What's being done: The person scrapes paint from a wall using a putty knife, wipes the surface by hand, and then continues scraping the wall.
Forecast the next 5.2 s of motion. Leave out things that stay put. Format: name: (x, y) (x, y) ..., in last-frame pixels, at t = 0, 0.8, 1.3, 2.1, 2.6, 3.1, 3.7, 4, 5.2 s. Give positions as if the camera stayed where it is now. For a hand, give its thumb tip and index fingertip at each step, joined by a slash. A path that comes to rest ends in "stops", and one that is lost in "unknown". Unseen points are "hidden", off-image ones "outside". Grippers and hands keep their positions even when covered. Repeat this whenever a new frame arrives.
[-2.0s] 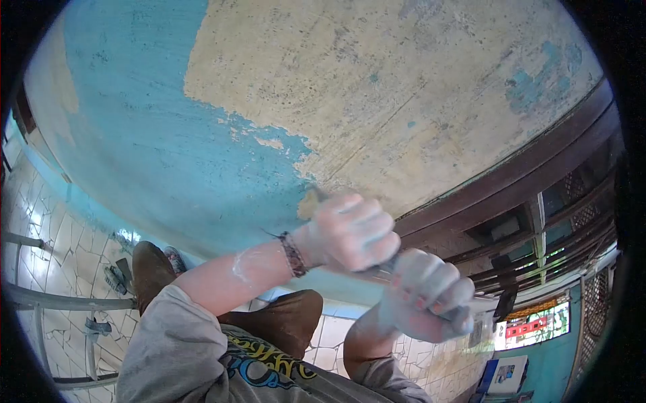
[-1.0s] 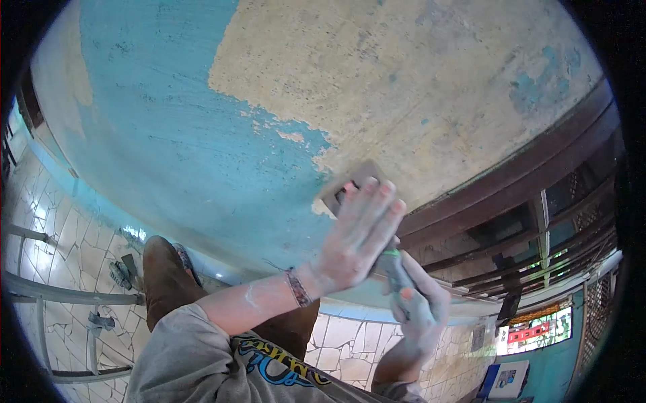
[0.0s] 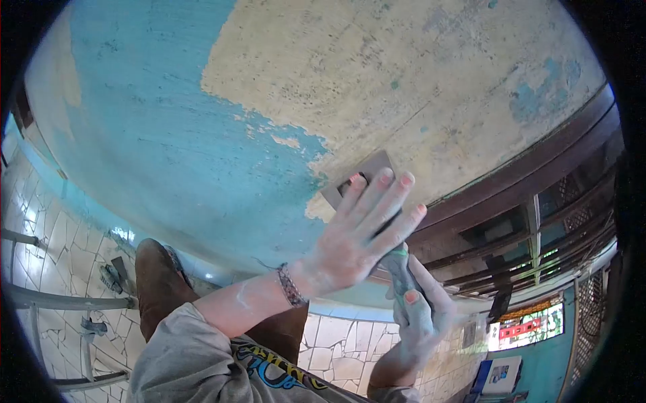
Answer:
putty knife with green and grey handle: (386, 232) (312, 245) (304, 256) (300, 270) (243, 237) (193, 179) (189, 164) (192, 170) (194, 169)
left hand: (398, 246)/(417, 208) (324, 240)/(341, 215) (301, 248)/(318, 227) (260, 201)/(279, 163) (192, 222)/(191, 191) (170, 215)/(185, 219) (175, 206)/(181, 225) (181, 212)/(183, 229) (180, 210)/(196, 221)
right hand: (405, 286)/(407, 254) (315, 286)/(315, 244) (315, 279)/(302, 247) (302, 300)/(295, 271) (237, 243)/(235, 223) (208, 128)/(213, 123) (211, 99)/(218, 102) (213, 105)/(220, 110) (218, 105)/(224, 108)

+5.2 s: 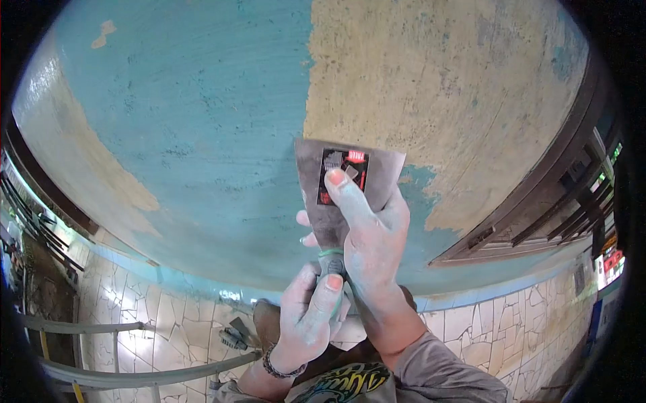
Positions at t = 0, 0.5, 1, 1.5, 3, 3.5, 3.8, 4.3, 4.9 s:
putty knife with green and grey handle: (334, 237) (345, 242) (354, 239) (347, 228) (371, 246) (419, 208) (416, 200) (380, 195) (369, 202)
left hand: (333, 275)/(344, 277) (344, 278)/(358, 269) (346, 270)/(360, 261) (338, 269)/(353, 263) (386, 292)/(383, 278) (418, 174)/(426, 123) (398, 157)/(373, 102) (366, 177)/(332, 137) (347, 184)/(329, 130)
right hand: (338, 177)/(335, 172) (345, 167)/(341, 167) (355, 156)/(348, 155) (352, 150)/(346, 148) (375, 284)/(352, 268) (460, 270)/(446, 222) (468, 258)/(454, 206) (434, 256)/(422, 207) (416, 266)/(409, 216)

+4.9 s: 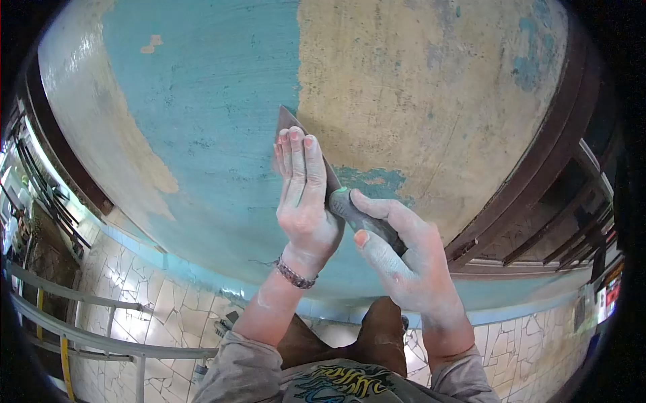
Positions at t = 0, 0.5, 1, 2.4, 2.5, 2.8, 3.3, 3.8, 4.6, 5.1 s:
putty knife with green and grey handle: (335, 189) (343, 196) (341, 201) (341, 178) (339, 195) (336, 189) (343, 192) (340, 191) (342, 191) (344, 194)
left hand: (326, 178)/(310, 135) (357, 184)/(379, 150) (360, 186)/(383, 160) (365, 165)/(387, 140) (363, 181)/(384, 157) (364, 175)/(381, 150) (371, 173)/(389, 149) (367, 178)/(384, 152) (363, 179)/(390, 148) (362, 175)/(392, 145)
right hand: (367, 241)/(364, 202) (361, 231)/(350, 187) (352, 226)/(347, 185) (354, 214)/(354, 170) (353, 230)/(353, 185) (348, 222)/(348, 178) (355, 226)/(356, 177) (355, 225)/(356, 177) (356, 219)/(364, 172) (358, 223)/(363, 176)

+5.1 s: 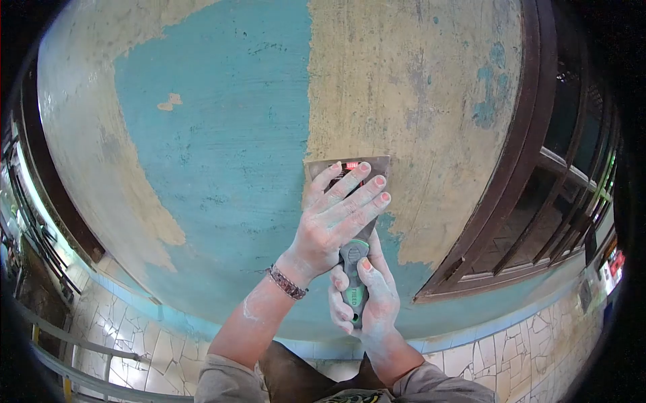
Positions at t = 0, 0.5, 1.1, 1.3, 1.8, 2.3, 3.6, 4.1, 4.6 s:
putty knife with green and grey handle: (352, 236) (352, 231) (355, 225) (357, 229) (351, 225) (346, 203) (349, 174) (354, 164) (351, 167)
left hand: (365, 219)/(385, 194) (368, 217)/(385, 192) (372, 210)/(387, 183) (372, 212)/(387, 186) (374, 212)/(383, 186) (364, 188)/(383, 162) (375, 154)/(389, 132) (377, 148)/(396, 116) (379, 153)/(393, 124)
right hand: (367, 256)/(363, 220) (367, 254)/(359, 217) (369, 249)/(365, 212) (371, 252)/(368, 215) (364, 250)/(361, 213) (359, 232)/(358, 193) (366, 200)/(363, 162) (372, 191)/(368, 148) (370, 200)/(368, 158)

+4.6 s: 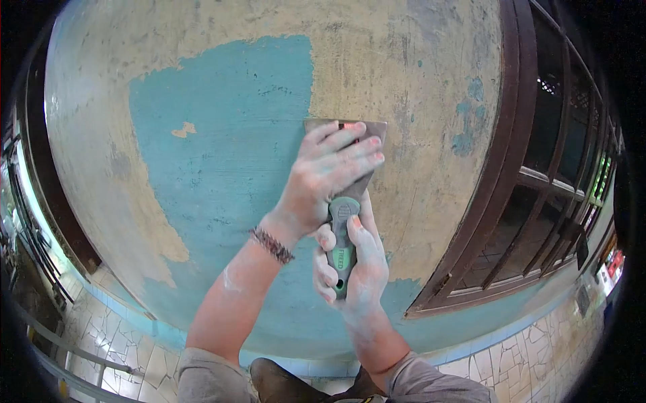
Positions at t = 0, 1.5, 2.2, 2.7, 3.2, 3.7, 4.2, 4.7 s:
putty knife with green and grey handle: (344, 196) (347, 163) (352, 164) (353, 149) (352, 159) (355, 157) (354, 133) (352, 135)
left hand: (367, 185)/(379, 160) (367, 142)/(383, 120) (371, 145)/(387, 121) (372, 125)/(388, 105) (372, 136)/(390, 115) (373, 135)/(391, 113) (374, 108)/(392, 89) (371, 109)/(390, 86)
right hand: (359, 223)/(358, 188) (362, 185)/(357, 150) (369, 186)/(359, 150) (369, 169)/(362, 136) (368, 178)/(362, 142) (374, 175)/(365, 139) (373, 154)/(365, 120) (371, 151)/(361, 118)

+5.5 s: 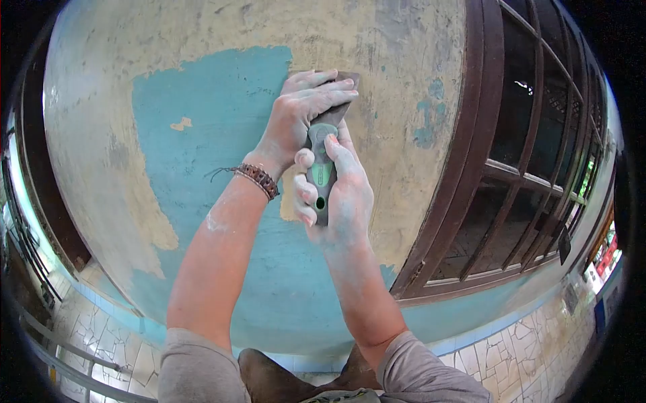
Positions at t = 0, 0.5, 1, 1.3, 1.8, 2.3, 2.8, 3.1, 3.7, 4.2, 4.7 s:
putty knife with green and grey handle: (323, 131) (322, 120) (322, 108) (323, 109) (328, 102) (378, 293) (363, 355) (351, 347) (352, 336) stops
left hand: (338, 111)/(353, 93) (336, 103)/(354, 83) (338, 91)/(352, 70) (338, 92)/(352, 74) (332, 85)/(353, 60) (312, 119)/(292, 78) (336, 156)/(326, 114) (324, 115)/(296, 75) (311, 162)/(280, 122) (316, 137)/(286, 96) (312, 157)/(283, 118)
right hand: (335, 137)/(331, 112) (333, 127)/(332, 102) (333, 116)/(327, 94) (331, 113)/(325, 90) (337, 109)/(331, 88) (376, 312)/(379, 286) (365, 371)/(363, 355) (354, 364)/(353, 349) (354, 351)/(353, 334) stops

